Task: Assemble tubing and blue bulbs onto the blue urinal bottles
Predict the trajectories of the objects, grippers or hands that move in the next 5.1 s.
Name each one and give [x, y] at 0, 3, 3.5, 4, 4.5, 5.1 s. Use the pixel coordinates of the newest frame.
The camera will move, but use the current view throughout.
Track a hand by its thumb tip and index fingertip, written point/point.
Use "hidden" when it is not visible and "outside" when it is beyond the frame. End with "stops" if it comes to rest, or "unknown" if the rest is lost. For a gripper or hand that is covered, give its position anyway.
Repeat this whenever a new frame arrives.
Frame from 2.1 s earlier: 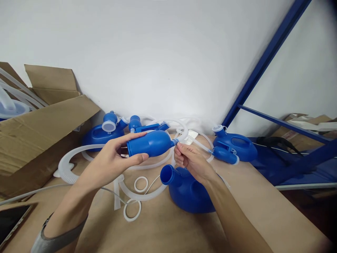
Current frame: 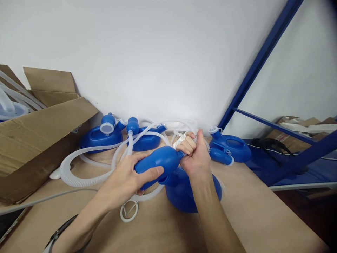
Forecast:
blue bulb funnel with handle: [158, 164] [76, 179] stops
white plastic ring: [129, 210] [129, 210] [132, 204] hidden hidden [162, 173]
left hand: [166, 167]/[160, 168] [134, 235]/[137, 241] [132, 220]/[139, 204] unknown
right hand: [200, 121]/[194, 139] [178, 166]/[176, 147] [180, 164]/[175, 155] [195, 188]/[182, 163] [189, 189]/[176, 167] [188, 189]/[175, 166]

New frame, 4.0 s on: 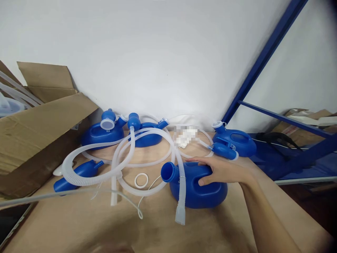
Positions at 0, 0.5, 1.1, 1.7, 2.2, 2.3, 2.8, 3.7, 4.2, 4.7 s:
blue urinal bottle: [199, 186] [200, 186] [199, 184] [193, 184] [194, 184] [194, 184] [194, 184] [203, 181] [207, 181] [207, 181]
white plastic ring: hidden hidden [166, 170] [162, 171] hidden hidden hidden [174, 162] [176, 160] [176, 160]
right hand: [200, 184]/[186, 158] [194, 185]/[180, 162] [192, 185]/[179, 162] [188, 184]/[175, 161] [187, 185]/[175, 162] [187, 185]/[175, 162] [186, 188]/[173, 164] [195, 175]/[185, 157] [214, 165]/[207, 153] [226, 167]/[215, 165]

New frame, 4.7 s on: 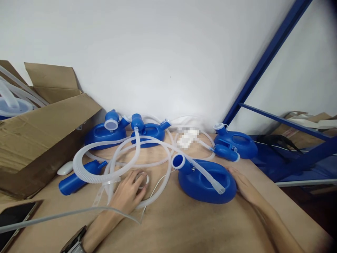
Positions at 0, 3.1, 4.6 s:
blue bulb funnel with handle: [82, 177] [128, 160] [163, 192]
white plastic ring: [143, 180] [88, 149] [149, 184]
left hand: [144, 183]/[148, 175] [128, 141]/[124, 132] [152, 157]/[157, 148]
right hand: [228, 168]/[217, 167] [173, 188]/[182, 142] [163, 191]/[164, 173]

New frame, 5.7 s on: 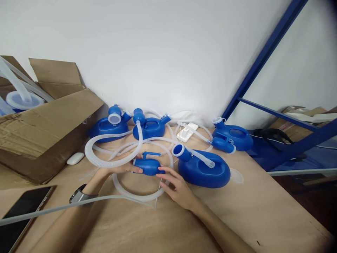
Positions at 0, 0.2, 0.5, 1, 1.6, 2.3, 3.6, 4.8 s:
blue bulb funnel with handle: [147, 166] [152, 164] [152, 158] stops
left hand: [144, 169]/[143, 160] [148, 166]/[147, 158] [119, 164]/[120, 159] [99, 164]/[112, 173] [145, 181]/[153, 172] [164, 152]/[164, 148] [178, 158]/[181, 142] [181, 160]/[185, 145]
right hand: [162, 182]/[155, 176] [160, 187]/[152, 179] [158, 190]/[153, 181] [158, 191]/[154, 186] [158, 192]/[153, 188] [161, 187]/[156, 183] [204, 163]/[207, 151] [210, 155]/[201, 153]

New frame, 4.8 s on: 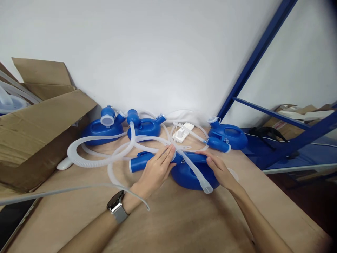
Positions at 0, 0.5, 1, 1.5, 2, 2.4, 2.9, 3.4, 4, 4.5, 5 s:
translucent corrugated tube with cap: [144, 138] [144, 138] [145, 138] [140, 138] [141, 144] [140, 145] [140, 144] [140, 145] [138, 145] [145, 143] [144, 142]
white plastic ring: [130, 166] [130, 166] [130, 166] [130, 166] [130, 166] [130, 166] [130, 166] [130, 166] [130, 166] [130, 166] [113, 166]
left hand: [174, 162]/[178, 146] [167, 164]/[167, 157] [166, 163]/[168, 155] [177, 148]/[174, 148] [178, 151]/[174, 158] [178, 152]/[175, 160] [179, 156]/[172, 160] [177, 156]/[172, 159] [178, 154]/[175, 153] [143, 183]/[139, 192] [136, 169]/[137, 151]
right hand: [204, 156]/[196, 154] [199, 156]/[195, 154] [201, 155]/[195, 156] [192, 157]/[185, 152] unknown

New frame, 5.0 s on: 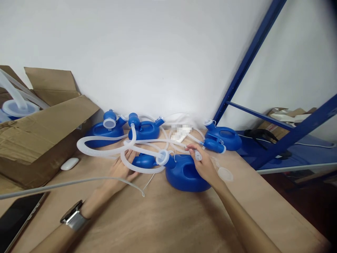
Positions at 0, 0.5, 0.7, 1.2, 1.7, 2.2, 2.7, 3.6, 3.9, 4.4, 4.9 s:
blue bulb funnel with handle: [143, 161] [116, 165] [106, 167] [136, 130] [144, 134] [146, 138] [152, 141] [140, 131] [141, 132] [139, 133] [143, 133]
translucent corrugated tube with cap: [144, 143] [146, 140] [146, 139] [146, 151] [148, 154] [151, 158] [162, 161] [149, 151] stops
white plastic ring: [115, 165] [102, 166] [87, 164] [111, 135] [122, 139] hidden hidden hidden hidden hidden hidden
left hand: [136, 169]/[137, 153] [113, 169]/[108, 162] [102, 169]/[98, 156] [132, 141]/[120, 124] [138, 146]/[131, 129] [149, 151]/[145, 128] [153, 153]/[153, 134] [145, 142]/[140, 122] [148, 141]/[141, 122] [146, 142]/[139, 122] [151, 144]/[142, 123]
right hand: [190, 148]/[187, 148] [198, 143]/[193, 142] [194, 139]/[185, 133] [171, 135]/[169, 135] [174, 131]/[175, 136] [170, 136]/[176, 141] [174, 138]/[180, 145] [185, 130]/[194, 117] [192, 124]/[183, 129] [188, 124]/[177, 125] [167, 136]/[159, 125]

